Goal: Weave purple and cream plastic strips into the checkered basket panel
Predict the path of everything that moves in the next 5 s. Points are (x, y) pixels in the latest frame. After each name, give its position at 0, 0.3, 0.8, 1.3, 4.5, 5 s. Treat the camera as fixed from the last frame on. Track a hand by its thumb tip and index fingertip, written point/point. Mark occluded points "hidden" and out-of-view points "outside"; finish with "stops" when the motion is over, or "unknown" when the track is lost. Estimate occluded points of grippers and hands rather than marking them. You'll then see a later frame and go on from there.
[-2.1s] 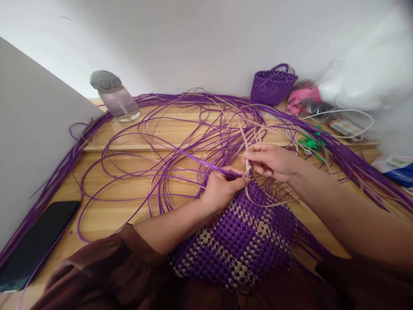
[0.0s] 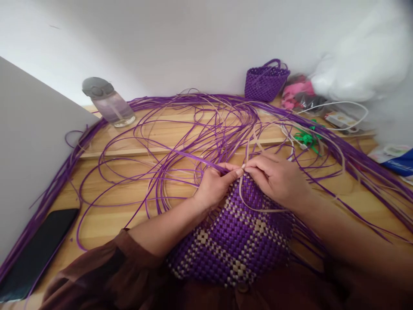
cream plastic strip: (244, 172) (244, 171) (244, 171) (244, 170) hidden (213, 170)

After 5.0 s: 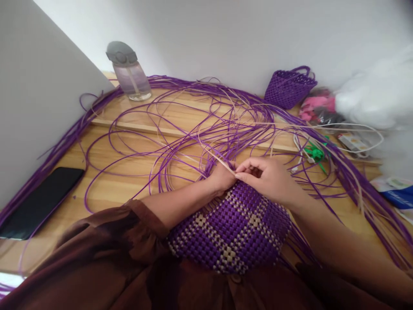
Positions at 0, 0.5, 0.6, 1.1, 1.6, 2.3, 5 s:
cream plastic strip: (223, 163) (225, 158) (245, 154) (257, 151) (258, 172) (259, 160) (252, 151)
right hand: (239, 173)/(240, 174) (236, 170)/(235, 173) (244, 163)/(244, 166) (252, 161)/(251, 165) (272, 187)/(264, 187) (254, 171)/(259, 172) (235, 138)/(237, 139)

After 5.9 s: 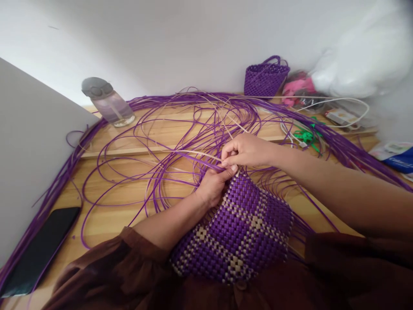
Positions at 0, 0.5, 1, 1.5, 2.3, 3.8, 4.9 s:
cream plastic strip: (230, 138) (231, 139) (235, 148) (243, 147) (245, 155) (250, 155) (242, 155)
right hand: (225, 163)/(226, 165) (223, 163)/(222, 165) (240, 158)/(249, 169) (239, 159)/(241, 163) (240, 165)/(236, 159) (242, 168)/(242, 169) (242, 173)/(244, 176)

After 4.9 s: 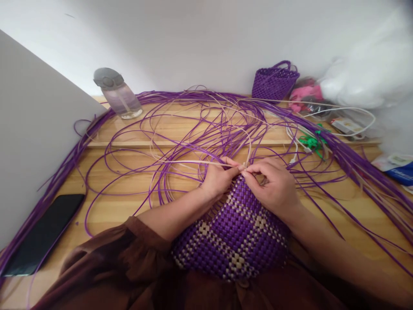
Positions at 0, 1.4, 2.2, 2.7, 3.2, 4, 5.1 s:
purple and cream checkered woven panel: (234, 231) (237, 216) (234, 232) (235, 231) (237, 226) (227, 232) (241, 230)
cream plastic strip: (249, 155) (249, 157) (252, 144) (250, 149) (249, 156) hidden hidden
left hand: (249, 166)/(237, 167) (253, 166)/(244, 171) (252, 166)/(242, 173) (250, 162)/(243, 173) (245, 165)/(242, 174) (212, 184)/(213, 180) (210, 237)/(213, 204)
right hand: (248, 173)/(250, 176) (250, 179)/(249, 184) (247, 153)/(250, 160) (251, 132)/(251, 140) (255, 139)/(250, 145) (232, 228)/(229, 197) (240, 233)/(238, 204)

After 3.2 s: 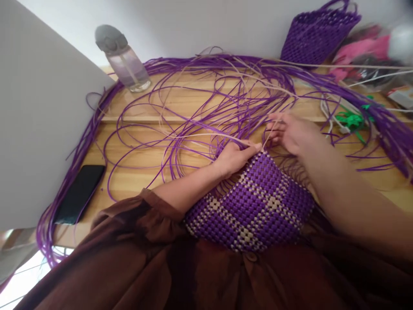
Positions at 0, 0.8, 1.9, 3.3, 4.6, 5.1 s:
purple and cream checkered woven panel: (248, 205) (236, 209) (251, 208) (266, 212) (263, 210) (263, 208)
left hand: (264, 143)/(259, 153) (224, 163)/(225, 158) (219, 212)/(224, 182) (232, 233)/(229, 189) unknown
right hand: (279, 113)/(272, 121) (241, 206)/(241, 176) (250, 212)/(251, 184) (254, 251)/(245, 228) (261, 225)/(260, 226) (262, 224)/(259, 226)

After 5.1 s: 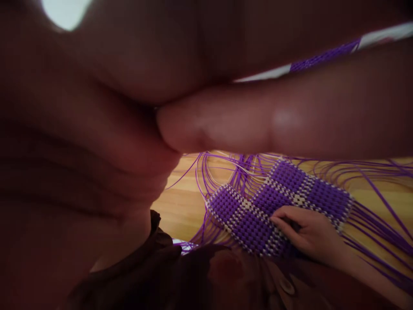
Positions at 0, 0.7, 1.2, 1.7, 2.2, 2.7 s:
right hand: (274, 222)/(272, 225) (264, 201)/(260, 184) (248, 193)/(250, 161) (245, 197)/(241, 161) (238, 195)/(231, 160) (236, 171)/(244, 142)

